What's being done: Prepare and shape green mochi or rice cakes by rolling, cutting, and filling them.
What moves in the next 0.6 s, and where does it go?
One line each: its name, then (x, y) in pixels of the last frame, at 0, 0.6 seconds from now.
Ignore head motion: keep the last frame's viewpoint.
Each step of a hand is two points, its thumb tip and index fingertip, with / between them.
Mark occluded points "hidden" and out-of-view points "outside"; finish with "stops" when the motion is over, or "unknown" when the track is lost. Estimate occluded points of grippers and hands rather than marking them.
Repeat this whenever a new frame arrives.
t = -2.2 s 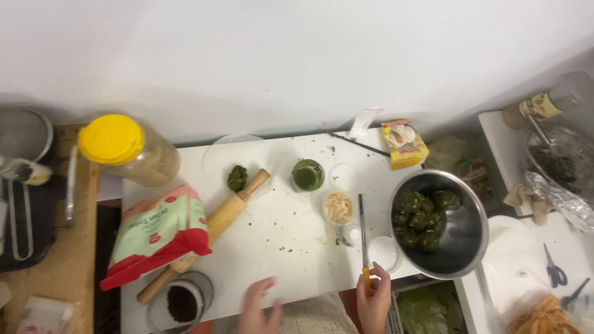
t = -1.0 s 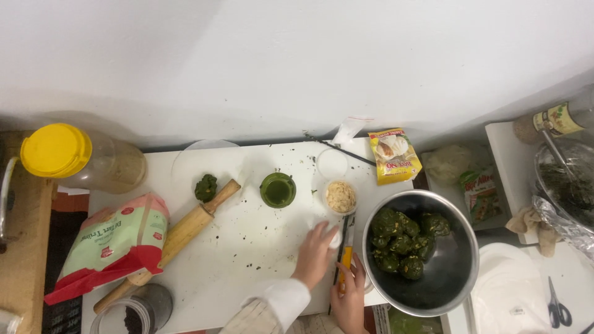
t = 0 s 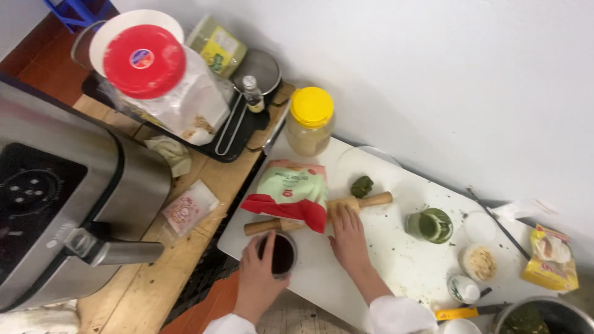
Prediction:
wooden rolling pin: (325, 212) (319, 227)
clear jar with dark contents: (275, 253) (202, 183)
left hand: (289, 278)/(271, 229) (225, 194)/(173, 161)

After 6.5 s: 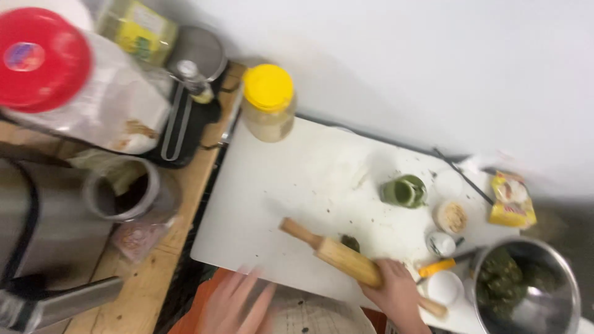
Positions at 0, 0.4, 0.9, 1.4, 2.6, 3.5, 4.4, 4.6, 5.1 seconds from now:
wooden rolling pin: (351, 263) (348, 248) (349, 237) (344, 253) (336, 262) (336, 236) (331, 248) (333, 242) (330, 257)
left hand: (289, 290)/(286, 261) (322, 236)/(317, 228) (342, 225)/(337, 204) (336, 250)/(332, 224) (294, 245)/(282, 247) (289, 207)/(286, 211) (287, 213)/(282, 220) (290, 209)/(283, 219) (289, 221)/(284, 227)
right hand: (364, 282)/(374, 260) (361, 260)/(369, 240) (369, 228)/(373, 206) (362, 252)/(373, 229) (392, 263)/(391, 267) (392, 233)/(391, 238) (389, 248)/(388, 254) (391, 247)/(390, 252) (387, 266)/(387, 269)

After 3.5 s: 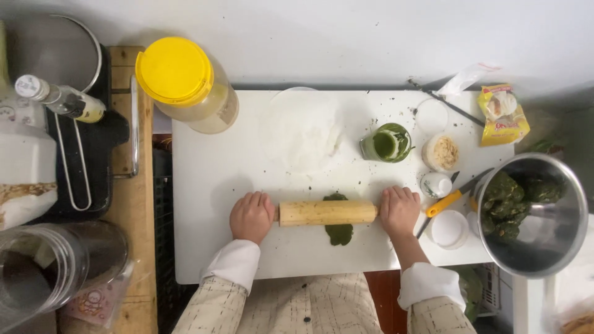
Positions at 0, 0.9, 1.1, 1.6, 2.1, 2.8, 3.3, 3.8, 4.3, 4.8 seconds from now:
wooden rolling pin: (327, 212) (325, 226) (326, 219) (327, 236) (329, 227) (325, 246) (328, 207) (330, 198) (328, 194) (329, 189)
left hand: (267, 198)/(265, 203) (267, 205)/(264, 213) (269, 199)/(265, 211) (271, 214)/(268, 219) (272, 207)/(269, 214) (263, 227)/(261, 232) (265, 192)/(263, 201) (266, 183)/(264, 192) (268, 178)/(265, 187) (268, 168)/(265, 179)
right hand: (386, 191)/(386, 195) (386, 207)/(387, 211) (387, 205)/(388, 209) (388, 225)/(389, 228) (393, 216)/(392, 221) (393, 225)/(391, 234) (393, 183)/(391, 194) (396, 180)/(392, 191) (397, 175)/(394, 185) (400, 169)/(396, 178)

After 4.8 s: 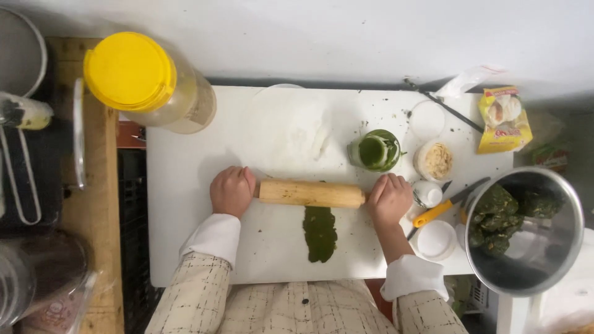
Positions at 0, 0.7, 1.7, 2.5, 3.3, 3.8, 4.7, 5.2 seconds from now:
wooden rolling pin: (310, 194) (308, 204) (306, 274) (290, 257) (291, 224) (298, 190) (295, 179) (297, 213)
glass of green liquid: (375, 151) (375, 151) (375, 151) (293, 148) (201, 182) stops
left hand: (247, 170)/(244, 181) (246, 185)/(242, 195) (245, 255)/(241, 266) (222, 262)/(223, 275) (224, 227)/(230, 245) (235, 206)/(239, 216) (230, 193)/(233, 201) (229, 210)/(230, 218)
right hand: (383, 177)/(380, 184) (380, 190)/(378, 197) (372, 251)/(372, 259) (278, 173)/(279, 118) (340, 175)/(339, 175) (347, 143)/(349, 148) (347, 129)/(349, 135) (354, 176)/(355, 181)

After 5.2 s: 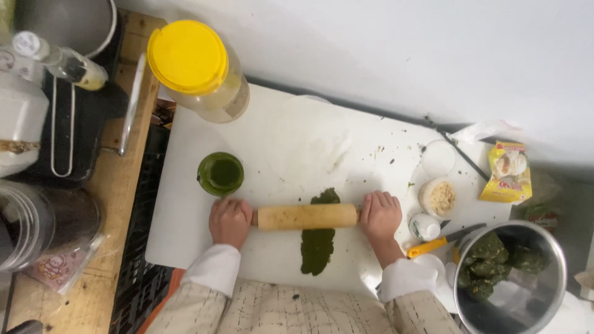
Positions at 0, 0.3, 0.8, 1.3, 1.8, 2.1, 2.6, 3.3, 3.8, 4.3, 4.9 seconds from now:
wooden rolling pin: (307, 217) (309, 241) (308, 280) (304, 303) (255, 226) (258, 207) (269, 210) (267, 209) stops
small white cup: (424, 226) (424, 226) (424, 226) (424, 226) (424, 226) (424, 228) (407, 244) (315, 263) (313, 261) (313, 259) (314, 255)
left hand: (243, 201)/(242, 210) (252, 217)/(248, 224) (248, 248)/(243, 259) (242, 267)/(234, 283) (211, 256)/(216, 284) (218, 242)/(225, 253) (240, 255)/(234, 246) (244, 266)/(233, 248) stops
right hand: (369, 193)/(368, 198) (369, 233)/(369, 233) (367, 268)/(365, 272) (369, 280)/(368, 286) (399, 254)/(406, 242) (408, 234)/(441, 224) (386, 246)/(418, 239) (305, 273)/(329, 253) (302, 264)/(325, 261) (304, 258)/(325, 260) (302, 256)/(325, 258)

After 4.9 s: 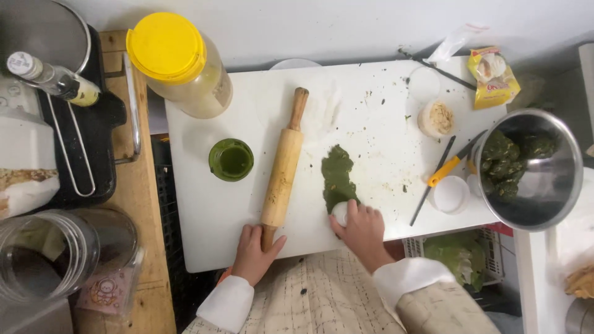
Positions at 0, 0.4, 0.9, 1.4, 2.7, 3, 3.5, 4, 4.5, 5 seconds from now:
small white cup: (342, 213) (365, 210) (336, 191) (334, 187) (337, 187) (370, 179) (431, 197) (382, 172) (370, 149) (421, 177)
left hand: (282, 241)/(263, 234) (281, 241)/(263, 235) (283, 241)/(265, 232) (284, 243)/(265, 234) (283, 243)/(263, 233) (288, 261)/(279, 249) (363, 243)/(353, 211) (354, 236)/(341, 206) (336, 212)/(324, 186) (366, 176)/(354, 143)
right hand: (330, 218)/(352, 213) (358, 205)/(370, 199) (328, 191)/(351, 189) (327, 189)/(350, 188) (324, 184)/(349, 182) (365, 171)/(379, 171) (435, 190)/(423, 185) (369, 178)/(380, 163) (358, 153)/(375, 140) (415, 176)/(424, 170)

